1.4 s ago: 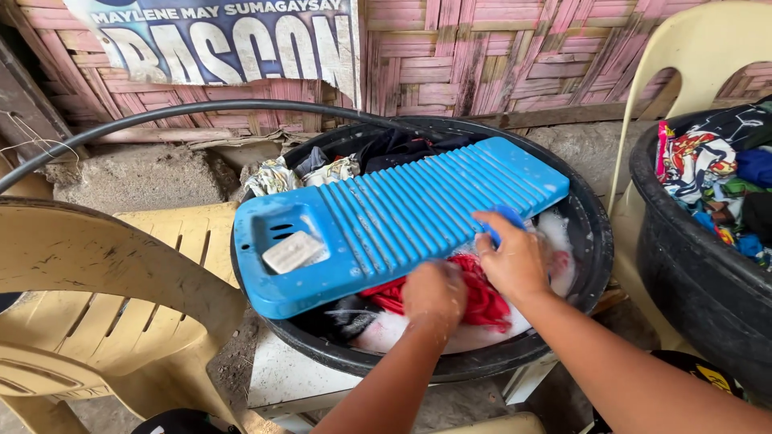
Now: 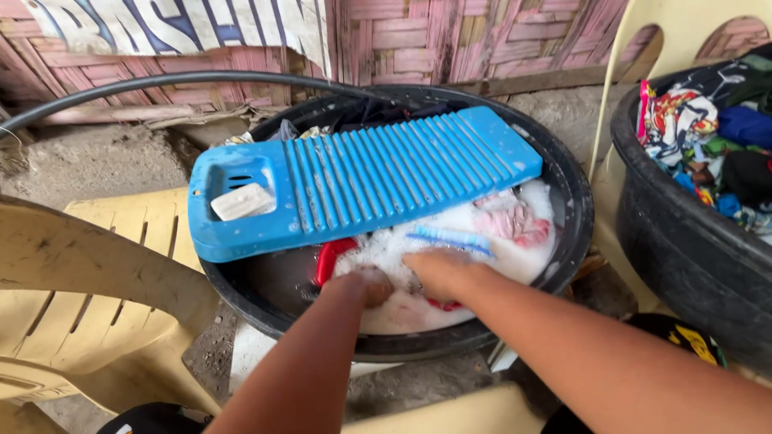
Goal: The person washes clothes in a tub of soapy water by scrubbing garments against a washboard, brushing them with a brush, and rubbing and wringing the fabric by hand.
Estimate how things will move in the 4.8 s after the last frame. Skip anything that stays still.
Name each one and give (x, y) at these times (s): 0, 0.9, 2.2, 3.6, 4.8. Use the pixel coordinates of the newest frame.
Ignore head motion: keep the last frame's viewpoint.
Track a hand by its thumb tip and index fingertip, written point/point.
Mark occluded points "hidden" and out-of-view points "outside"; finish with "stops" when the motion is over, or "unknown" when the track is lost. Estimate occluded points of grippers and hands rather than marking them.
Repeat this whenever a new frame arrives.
red garment: (392, 275) (431, 191) (395, 187) (403, 171) (418, 177)
blue scrub brush: (450, 242) (456, 75) (417, 143) (379, 166) (496, 149)
left hand: (394, 297)/(385, 289) (410, 222)/(412, 210) (314, 171)/(312, 172) (311, 157)/(302, 164) (369, 184)/(372, 168)
right hand: (429, 288)/(407, 267) (440, 116)/(434, 95) (385, 140)/(416, 128) (354, 138)/(368, 151) (472, 165)/(503, 151)

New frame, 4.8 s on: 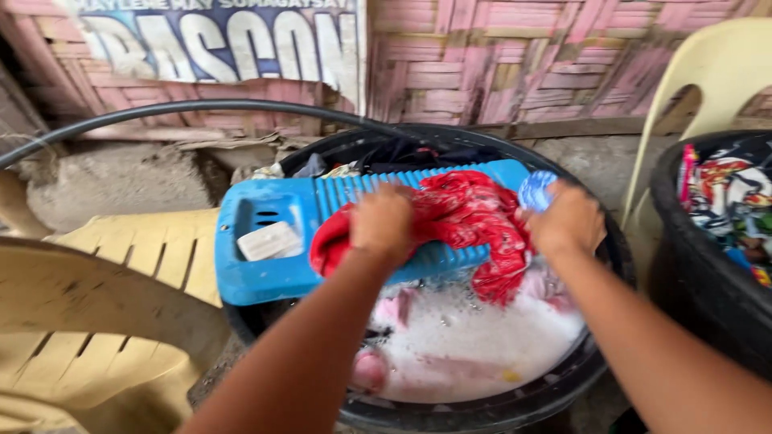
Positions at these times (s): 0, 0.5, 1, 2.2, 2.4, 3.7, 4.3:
red garment: (452, 219) (451, 222) (410, 225) (413, 243) (398, 246) (422, 243) (419, 267)
blue scrub brush: (539, 195) (562, 220) (473, 167) (505, 223) (512, 212) (526, 145) (375, 194)
left hand: (399, 222)/(403, 205) (423, 164)/(421, 175) (377, 198)/(351, 175) (385, 234)/(375, 224) (474, 262)/(433, 245) (332, 188)/(299, 170) (352, 222)/(351, 219)
right hand: (513, 211)/(548, 198) (543, 240)/(569, 219) (448, 174)/(479, 148) (482, 216)/(517, 199) (493, 228)/(513, 201) (511, 161)/(527, 154) (355, 203)/(392, 180)

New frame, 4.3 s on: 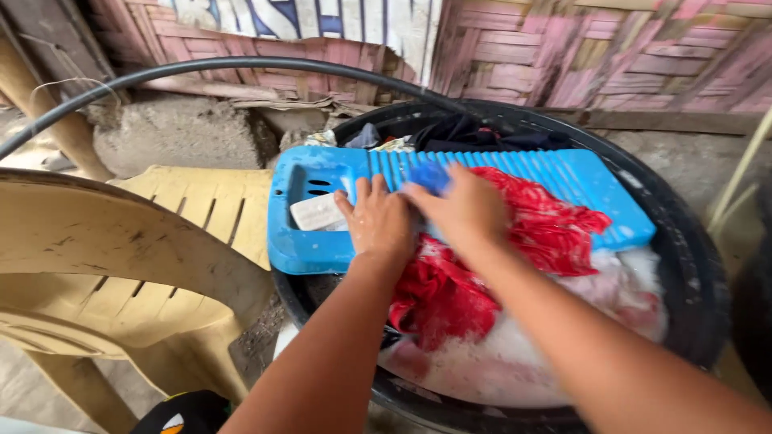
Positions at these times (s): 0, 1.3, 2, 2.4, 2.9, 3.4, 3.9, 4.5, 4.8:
red garment: (470, 265) (506, 272) (481, 274) (465, 294) (444, 305) (446, 300) (472, 293) (467, 218) (454, 166)
blue scrub brush: (431, 181) (641, 229) (607, 303) (555, 316) (374, 213) (453, 253) (661, 348) outside outside
left hand: (403, 209)/(401, 206) (457, 276)/(445, 260) (426, 211)/(418, 210) (424, 251)/(437, 219) (386, 235)/(379, 220) (399, 229)/(385, 227) (480, 258)/(479, 224) (368, 105)/(391, 109) (446, 137)/(476, 132)
right hand: (409, 189)/(451, 168) (596, 202)/(636, 219) (551, 273)/(556, 287) (518, 295)/(549, 301) (378, 203)/(419, 203) (430, 226)/(471, 218) (576, 281)/(623, 260) (543, 181)/(525, 178) (434, 126)/(438, 132)

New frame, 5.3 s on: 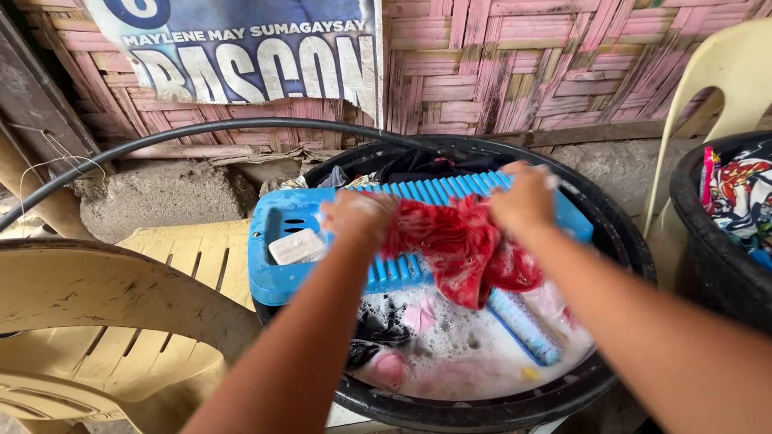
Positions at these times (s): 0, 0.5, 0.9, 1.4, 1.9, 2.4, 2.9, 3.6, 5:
red garment: (456, 241) (445, 237) (447, 228) (466, 257) (466, 264) (442, 275) (435, 293) (419, 238) (408, 244)
left hand: (376, 193)/(363, 198) (406, 199)/(401, 209) (390, 145)/(428, 157) (417, 183)/(402, 178) (399, 167)/(398, 180) (393, 150)/(432, 154) (405, 214)/(376, 216) (356, 135)/(384, 142) (367, 145)/(372, 145)
right hand: (479, 190)/(499, 172) (467, 236)/(459, 199) (441, 134)/(436, 118) (490, 160)/(511, 167) (426, 244)/(426, 207) (365, 186)/(374, 187) (445, 232)/(459, 222) (448, 208)/(445, 207) (448, 264)/(455, 247)

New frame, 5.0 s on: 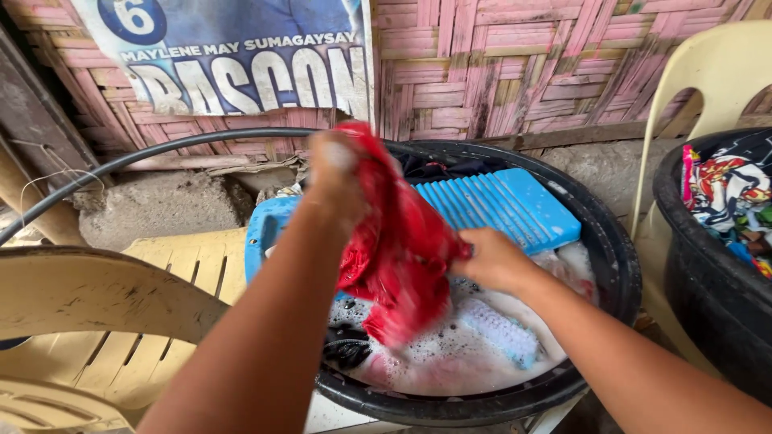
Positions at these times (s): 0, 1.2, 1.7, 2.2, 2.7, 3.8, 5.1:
red garment: (398, 241) (427, 245) (428, 274) (405, 211) (440, 263) (412, 195) (441, 210)
left hand: (356, 149)/(361, 149) (393, 164)/(412, 163) (431, 217)/(413, 179) (347, 81)/(365, 89) (411, 166)/(417, 168) (387, 120)/(421, 127) (401, 144)/(400, 140)
right hand: (437, 260)/(444, 244) (439, 168)/(438, 168) (434, 159)/(452, 181) (410, 239)/(415, 230) (411, 160)/(415, 170) (400, 124)/(398, 125) (452, 214)/(454, 164)

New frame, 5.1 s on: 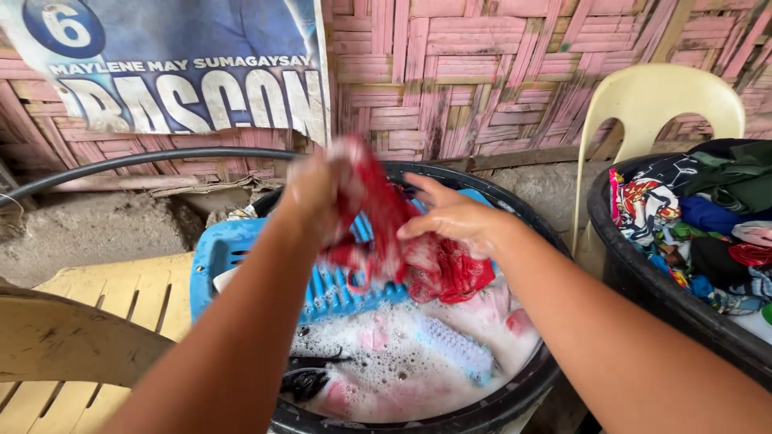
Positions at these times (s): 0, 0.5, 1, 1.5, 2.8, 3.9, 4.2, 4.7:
red garment: (392, 229) (377, 195) (388, 193) (391, 198) (417, 264) outside outside outside
left hand: (350, 162)/(348, 158) (296, 163)/(317, 193) (345, 186)/(372, 172) (337, 160)/(362, 175) (442, 251)/(435, 225) outside/(771, 129) outside (731, 200)/(720, 143)
right hand: (403, 233)/(404, 182) (413, 146)/(392, 142) (429, 140)/(418, 148) (428, 141)/(398, 149) (375, 225)/(378, 248) outside (751, 215)/outside outside

